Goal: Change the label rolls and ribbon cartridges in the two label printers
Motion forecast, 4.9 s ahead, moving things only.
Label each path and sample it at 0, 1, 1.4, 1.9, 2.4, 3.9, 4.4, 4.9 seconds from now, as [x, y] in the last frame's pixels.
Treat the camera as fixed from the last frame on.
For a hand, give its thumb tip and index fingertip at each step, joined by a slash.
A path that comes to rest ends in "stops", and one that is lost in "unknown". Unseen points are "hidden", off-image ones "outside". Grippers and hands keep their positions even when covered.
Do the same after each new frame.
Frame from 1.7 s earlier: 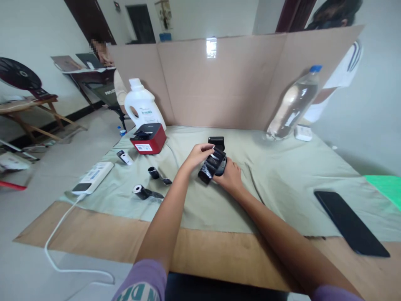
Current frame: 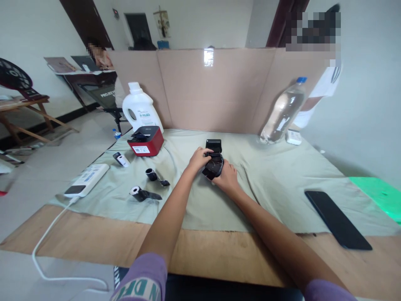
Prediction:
small black label printer: [214, 162] [215, 164] [212, 165] [208, 169] [210, 169] [209, 168] [230, 142] [244, 140]
black roll with glossy loose end: [214, 161] [214, 166] [214, 166] [211, 169] hidden hidden hidden hidden
left hand: [209, 157]/[213, 151] [212, 167]/[209, 158] [212, 173]/[209, 164] [213, 176]/[208, 165] [208, 168]/[206, 161] [211, 180]/[205, 156] [226, 155]/[226, 138] [236, 151]/[240, 140]
right hand: [210, 174]/[220, 160] [221, 174]/[220, 155] [218, 145]/[218, 139] [215, 159]/[215, 152] [211, 160]/[218, 160] [220, 166]/[218, 164] [233, 148]/[234, 139] [246, 147]/[246, 142]

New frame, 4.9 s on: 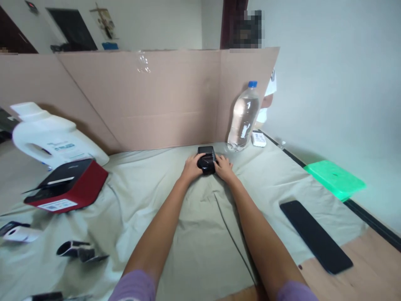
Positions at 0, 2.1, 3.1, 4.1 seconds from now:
red and black label printer: [69, 185] [159, 211] [163, 211] [160, 219]
left hand: [204, 168]/[206, 154] [135, 222]/[139, 201] [144, 214]/[148, 190] [140, 214]/[146, 188]

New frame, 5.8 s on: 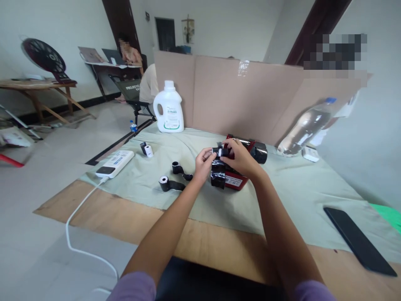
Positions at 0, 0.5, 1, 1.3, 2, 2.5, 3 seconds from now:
black roll with white core: [218, 154] [220, 157] [222, 159] [226, 163] [225, 160] [225, 155] [225, 154]
left hand: [218, 153]/[214, 150] [219, 158]/[213, 156] [219, 158]/[214, 156] [225, 163]/[221, 158] [226, 162]/[224, 155] [224, 160]/[221, 160] [223, 158]/[220, 161]

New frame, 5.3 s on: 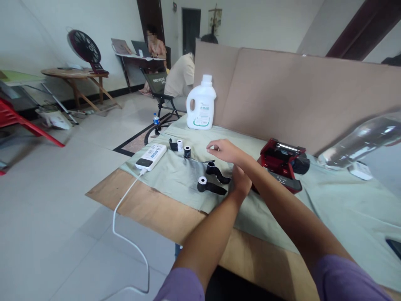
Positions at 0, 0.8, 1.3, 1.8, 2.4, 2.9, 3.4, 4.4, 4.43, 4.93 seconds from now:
red and black label printer: [279, 167] [279, 167] [279, 167] [279, 167] [279, 167] [282, 175] [282, 174] [277, 173] stops
black roll with white core: [202, 184] [216, 170] [275, 160] [272, 169] [279, 172] [282, 168] hidden hidden hidden hidden
right hand: [208, 150]/[206, 151] [221, 172]/[222, 166] [284, 157]/[277, 157] [278, 169]/[270, 169] [309, 152]/[304, 159] [301, 160]/[298, 158] [295, 175]/[294, 160] [302, 171]/[292, 160] [303, 171]/[292, 160] [299, 172]/[291, 161]

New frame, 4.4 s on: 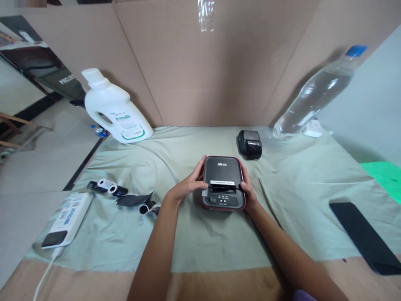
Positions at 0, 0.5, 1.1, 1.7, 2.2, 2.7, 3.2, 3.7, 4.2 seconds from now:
small black label printer: [250, 144] [250, 144] [250, 144] [250, 144] [250, 144] [250, 143] [239, 164] [234, 190] [233, 193]
red and black label printer: [223, 182] [224, 182] [224, 181] [135, 153] stops
left hand: [210, 185]/[206, 155] [211, 184]/[206, 156] [214, 181]/[211, 167] [128, 150]/[128, 144] [126, 142]/[116, 136] [260, 212]/[256, 194] [225, 181]/[225, 176] [220, 188]/[221, 195] [219, 186]/[219, 189]
right hand: [242, 181]/[236, 159] [240, 180]/[236, 159] [230, 212]/[238, 182] [136, 169]/[139, 141] [165, 164]/[167, 145] [242, 146]/[265, 132] [233, 173]/[255, 151] [224, 200]/[249, 177] [246, 190]/[249, 177]

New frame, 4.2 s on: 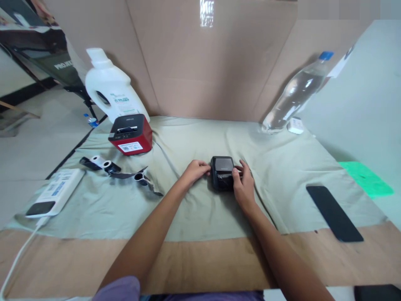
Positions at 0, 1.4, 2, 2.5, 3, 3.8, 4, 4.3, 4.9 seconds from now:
small black label printer: [222, 173] [223, 176] [222, 174] [223, 173] [222, 173] [222, 173] [222, 173] [222, 173] [223, 182]
black roll with glossy loose end: hidden [224, 175] [224, 170] [226, 157] [165, 179] [163, 194] stops
black roll with white core: [112, 167] [112, 167] [112, 167] [112, 167] [112, 167] [112, 167] [112, 167] [111, 168] [186, 149]
left hand: [210, 169]/[210, 172] [214, 157]/[214, 160] [219, 164]/[219, 161] [221, 158]/[221, 151] [166, 161]/[159, 161] [111, 178]/[101, 162] [117, 173]/[105, 158] [120, 172]/[113, 164] [184, 152]/[178, 134]
right hand: [234, 169]/[238, 160] [239, 166]/[236, 163] [239, 166]/[235, 164] [239, 166]/[236, 164] [239, 166]/[235, 164] [239, 165]/[234, 164] [238, 165]/[235, 164] [239, 165]/[234, 164] [226, 160]/[221, 155]

